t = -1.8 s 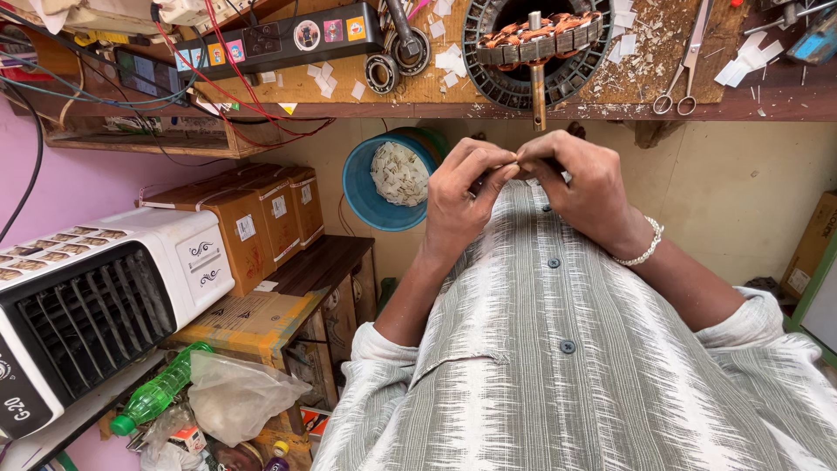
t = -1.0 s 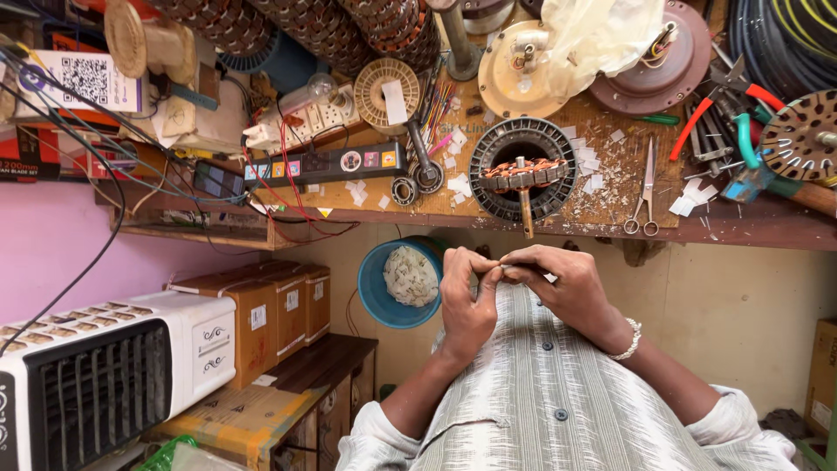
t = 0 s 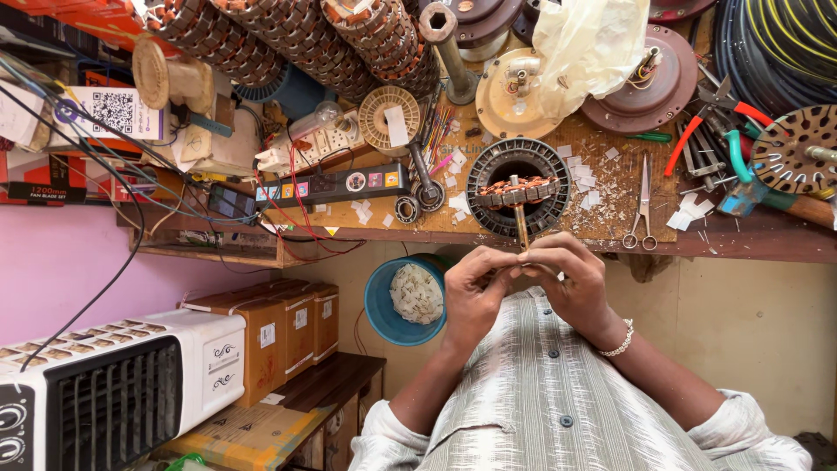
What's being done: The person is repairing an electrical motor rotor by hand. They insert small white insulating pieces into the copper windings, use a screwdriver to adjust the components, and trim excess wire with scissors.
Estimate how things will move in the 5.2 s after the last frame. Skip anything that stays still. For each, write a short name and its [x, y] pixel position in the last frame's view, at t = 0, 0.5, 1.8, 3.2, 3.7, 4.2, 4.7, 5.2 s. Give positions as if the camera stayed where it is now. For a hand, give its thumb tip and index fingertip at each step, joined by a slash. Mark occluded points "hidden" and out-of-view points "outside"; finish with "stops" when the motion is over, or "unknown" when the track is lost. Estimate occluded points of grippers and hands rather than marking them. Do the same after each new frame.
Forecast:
small white insulating piece: [522, 266] [503, 275] [501, 301] [484, 298] [495, 303] [545, 200] [610, 189] [570, 198]
left hand: [518, 269]/[520, 259] [498, 281]/[498, 272] [497, 302]/[497, 301] [481, 309]/[476, 295] [491, 310]/[482, 301] [508, 260]/[486, 192] [501, 230]/[497, 191] [515, 197]/[505, 158]
right hand: [523, 268]/[527, 253] [513, 280]/[512, 269] [508, 315]/[512, 300] [491, 302]/[494, 298] [503, 301]/[504, 299] [558, 204]/[547, 206] [616, 195]/[606, 195] [574, 198]/[585, 188]

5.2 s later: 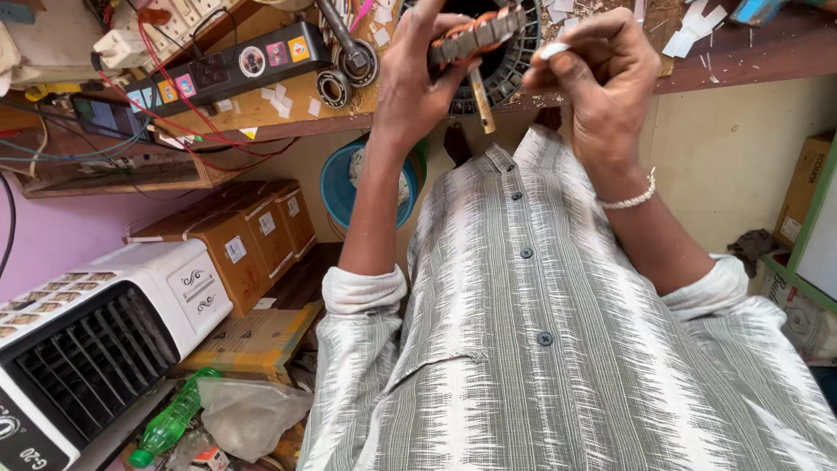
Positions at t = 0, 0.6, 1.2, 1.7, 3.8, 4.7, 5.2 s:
copper-wound motor rotor with shaft: [473, 37] [478, 28] [474, 26] [477, 30] [472, 41] [460, 70] [457, 76]
small white insulating piece: [553, 51] [499, 35] [502, 24] [498, 40] [470, 44] [478, 85] [473, 93]
left hand: [475, 57]/outside [482, 52]/outside [479, 44]/outside [481, 54]/[486, 2] [479, 55]/[468, 27] [487, 95]/[447, 42] [474, 100]/[445, 61]
right hand: [559, 49]/[575, 31] [521, 28]/[519, 35] [514, 16]/[517, 15] [512, 34]/[517, 36] [501, 58]/[478, 48] [478, 90]/[483, 49] [475, 95]/[472, 55]

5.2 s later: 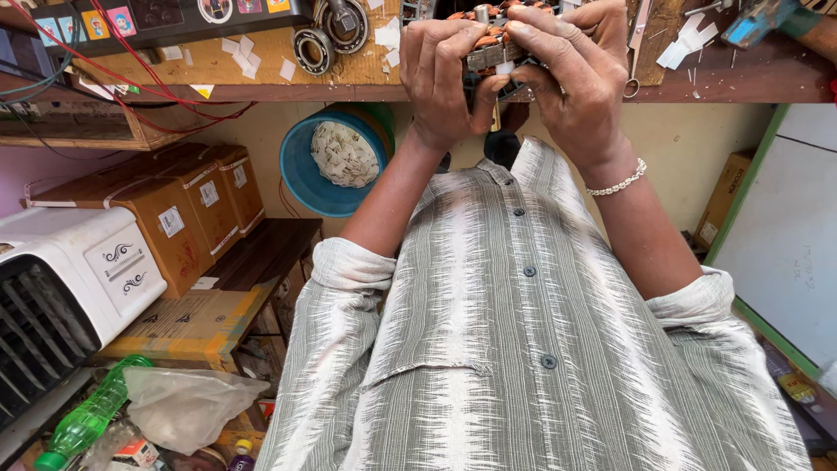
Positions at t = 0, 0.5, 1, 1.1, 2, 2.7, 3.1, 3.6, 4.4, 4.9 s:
copper-wound motor rotor with shaft: [492, 46] [491, 46] [492, 46] [498, 36] [506, 34] [495, 33] [493, 39] [491, 22] [481, 11] [476, 27]
left hand: [506, 76]/[477, 27] [479, 73]/[485, 29] [468, 58]/[481, 34] [468, 52]/[481, 27] [513, 62]/[485, 13] [509, 61]/[484, 18] [504, 67]/[484, 21] [476, 55]/[468, 15] [481, 53]/[464, 10] [476, 73]/[483, 14]
right hand: [508, 70]/[513, 22] [526, 66]/[518, 27] [527, 61]/[515, 24] [527, 52]/[516, 13] [518, 64]/[518, 4] [521, 61]/outside [513, 64]/[511, 18] [565, 31]/outside [502, 27]/outside [512, 26]/outside

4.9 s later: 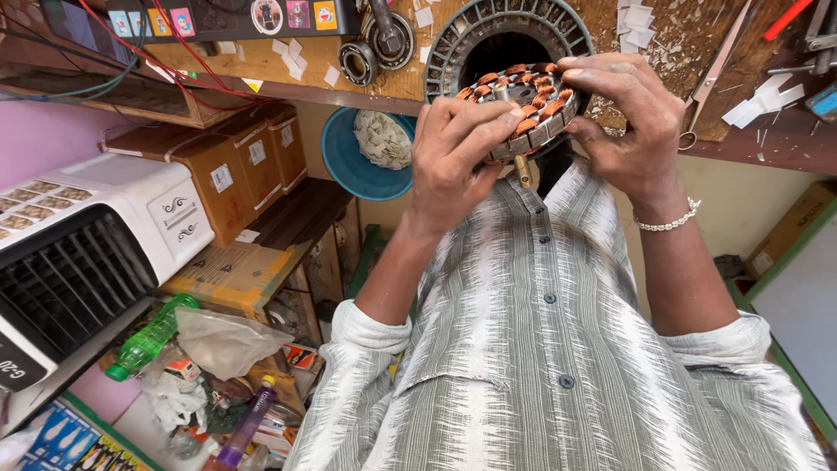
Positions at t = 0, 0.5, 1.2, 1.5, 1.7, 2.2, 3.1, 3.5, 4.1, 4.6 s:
copper-wound motor rotor with shaft: [515, 110] [502, 126] [530, 126] [535, 129] [534, 135] [508, 147] stops
left hand: [509, 148]/[521, 109] [446, 182]/[437, 171] [521, 199]/[507, 201] [494, 193]/[444, 124] [482, 136]/[483, 120] outside/[419, 14] [312, 110]/[312, 112] [442, 139]/[418, 101] [428, 127]/[430, 119] [460, 202]/[463, 198]
right hand: [550, 119]/[571, 75] [602, 155]/[595, 150] [553, 166]/[536, 159] [532, 171]/[526, 154] [525, 175]/[515, 159] [581, 176]/[563, 169] [569, 205]/[564, 203] [584, 205]/[580, 200] [603, 206]/[604, 195] [480, 218]/[476, 200]

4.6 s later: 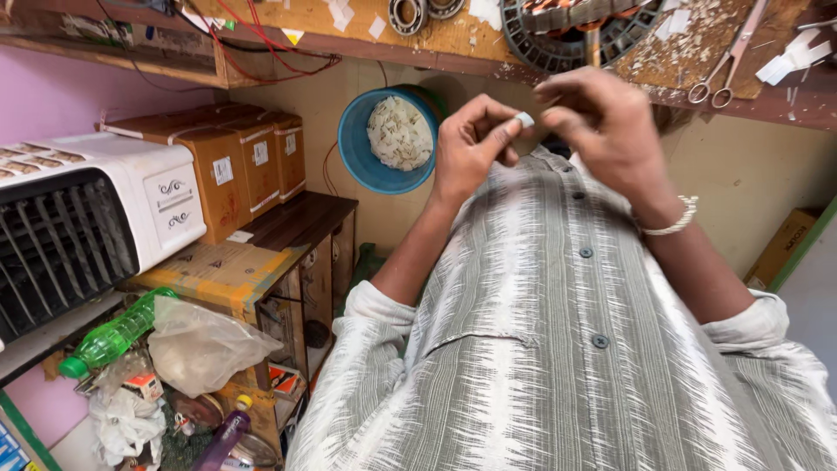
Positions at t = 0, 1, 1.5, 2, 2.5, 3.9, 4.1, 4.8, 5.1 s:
small white insulating piece: [524, 119] [560, 151] [559, 145] [565, 137] [571, 129] [559, 146] [566, 149] [609, 89] [631, 10]
left hand: [512, 122]/[515, 120] [550, 154]/[553, 151] [555, 146]/[553, 143] [578, 147]/[573, 132] [565, 136]/[563, 127] [558, 147]/[553, 135] [571, 165]/[575, 131] [579, 101]/[585, 37] [576, 22]/outside
right hand: [547, 112]/[543, 94] [569, 157]/[574, 149] [565, 142]/[572, 130] [570, 140]/[585, 117] [571, 134]/[577, 117] [562, 151]/[564, 142] [575, 144]/[575, 141] [614, 89]/[622, 80] [645, 3]/[655, 0]

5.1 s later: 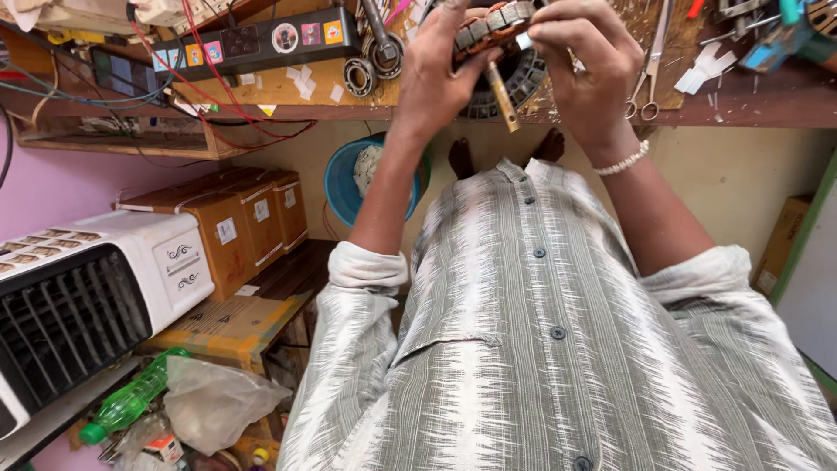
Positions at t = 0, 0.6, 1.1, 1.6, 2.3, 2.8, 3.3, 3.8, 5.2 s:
copper-wound motor rotor with shaft: [490, 29] [484, 12] [486, 13] [484, 16] [488, 13] [490, 20] [484, 56] [476, 60] [517, 43]
small white insulating piece: [523, 41] [501, 21] [494, 17] [496, 26] [494, 27] [494, 29] [501, 71] [490, 76] hidden
left hand: [494, 52]/outside [493, 36]/outside [489, 38]/outside [482, 39]/outside [492, 37]/outside [494, 41]/[486, 1] [501, 85]/[489, 24] [495, 76]/[464, 44] [432, 112]/[398, 76]
right hand: [535, 33]/[540, 31] [515, 9]/[514, 8] [510, 18]/[509, 13] [514, 22]/[513, 22] [515, 28]/[497, 25] [508, 39]/[491, 31] [491, 82]/[507, 23] [489, 71]/[491, 34] [595, 125]/[588, 120]

